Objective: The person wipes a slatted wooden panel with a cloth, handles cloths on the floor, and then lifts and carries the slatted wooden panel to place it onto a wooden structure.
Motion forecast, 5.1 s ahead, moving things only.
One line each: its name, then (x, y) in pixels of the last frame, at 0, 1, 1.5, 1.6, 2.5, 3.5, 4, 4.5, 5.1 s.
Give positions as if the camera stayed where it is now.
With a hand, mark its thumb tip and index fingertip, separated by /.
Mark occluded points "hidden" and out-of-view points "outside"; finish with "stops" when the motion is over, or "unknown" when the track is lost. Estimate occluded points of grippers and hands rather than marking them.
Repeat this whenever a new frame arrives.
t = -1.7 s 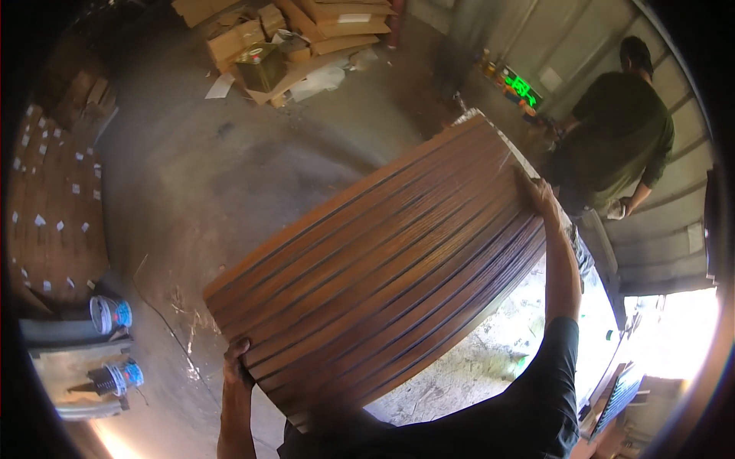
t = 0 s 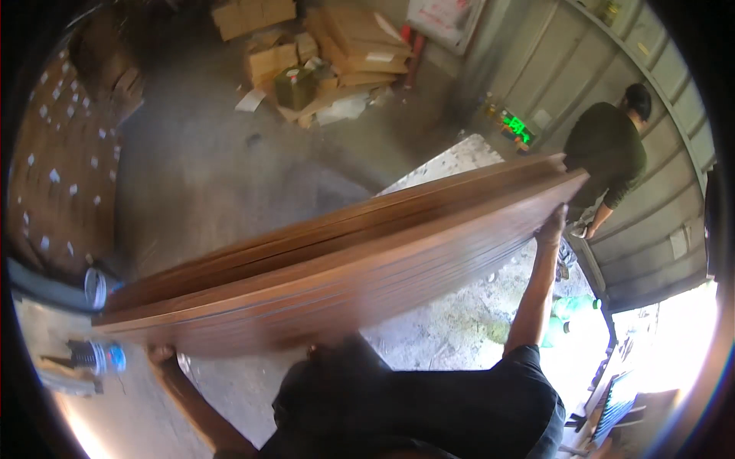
stack of slatted wooden panels: (345, 264) (297, 319) (259, 313) (270, 326) (149, 426) hidden hidden hidden hidden
left hand: (167, 348)/(156, 327) (208, 358)/(191, 342) (193, 334)/(176, 304) (190, 331)/(184, 313) outside/(155, 457) unknown

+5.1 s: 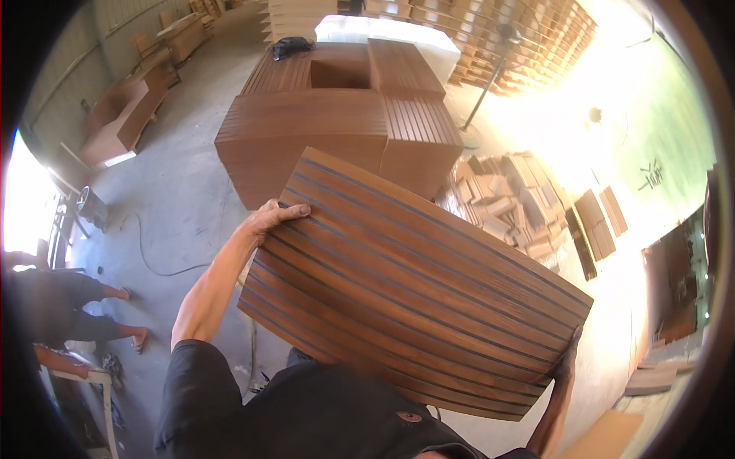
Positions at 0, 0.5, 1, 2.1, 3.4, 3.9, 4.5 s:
stack of slatted wooden panels: (413, 287) (440, 200) (427, 162) (406, 129) (406, 136) (407, 131) (402, 120)
left hand: (308, 211)/(308, 214) (341, 158)/(332, 170) (335, 144)/(319, 164) (382, 209)/(381, 224) (390, 222)/(390, 231) (385, 212)/(385, 222) (384, 191)/(383, 199)
right hand: (583, 329)/(567, 330) (562, 192)/(548, 206) (509, 134)/(504, 150) (391, 70)/(391, 83) (439, 103)/(432, 106) (441, 105)/(433, 106) (436, 102)/(430, 107)

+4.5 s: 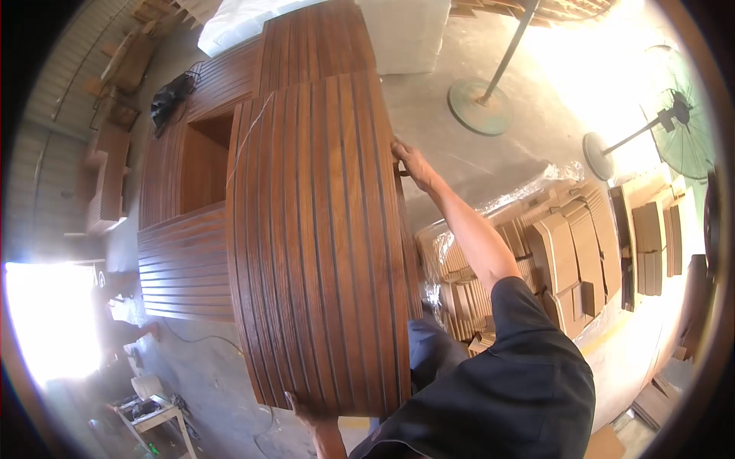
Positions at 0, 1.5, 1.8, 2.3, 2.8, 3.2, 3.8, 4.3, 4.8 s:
stack of slatted wooden panels: (316, 235) (313, 80) (314, 81) (316, 81) (315, 93) (295, 85) (299, 89) (311, 78) (301, 79)
left hand: (290, 393)/(301, 379) (264, 177)/(281, 181) (263, 177)/(282, 180) (275, 166)/(285, 179) (239, 159)/(239, 166) (244, 155)/(248, 160) (283, 105)/(282, 109) (290, 108)/(275, 107) (283, 107)/(274, 110)
right hand: (395, 143)/(392, 139) (393, 159)/(393, 150) (392, 163)/(390, 157) (390, 153)/(386, 149) (397, 135)/(391, 142) (388, 117)/(395, 130) (393, 44)/(396, 54) (392, 21)/(412, 35) (373, 15)/(397, 21)

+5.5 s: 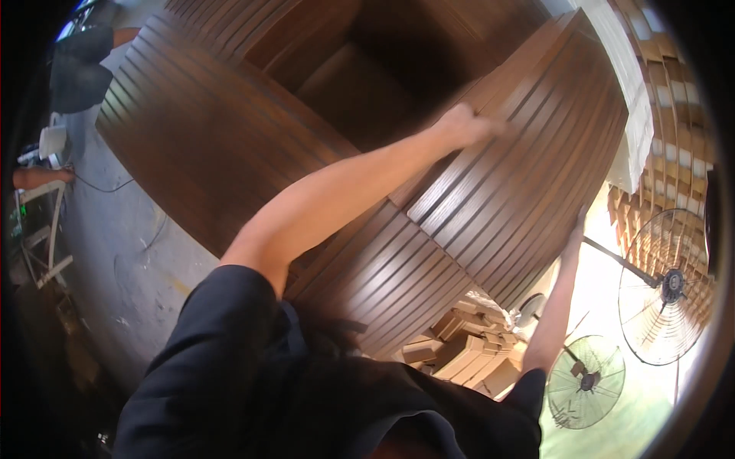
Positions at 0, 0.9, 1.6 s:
left hand: (505, 133)/(469, 122) (261, 244)/(264, 231) (258, 342)/(258, 338)
right hand: (586, 207)/(572, 204) (452, 312)/(453, 303) (333, 318)/(334, 300)

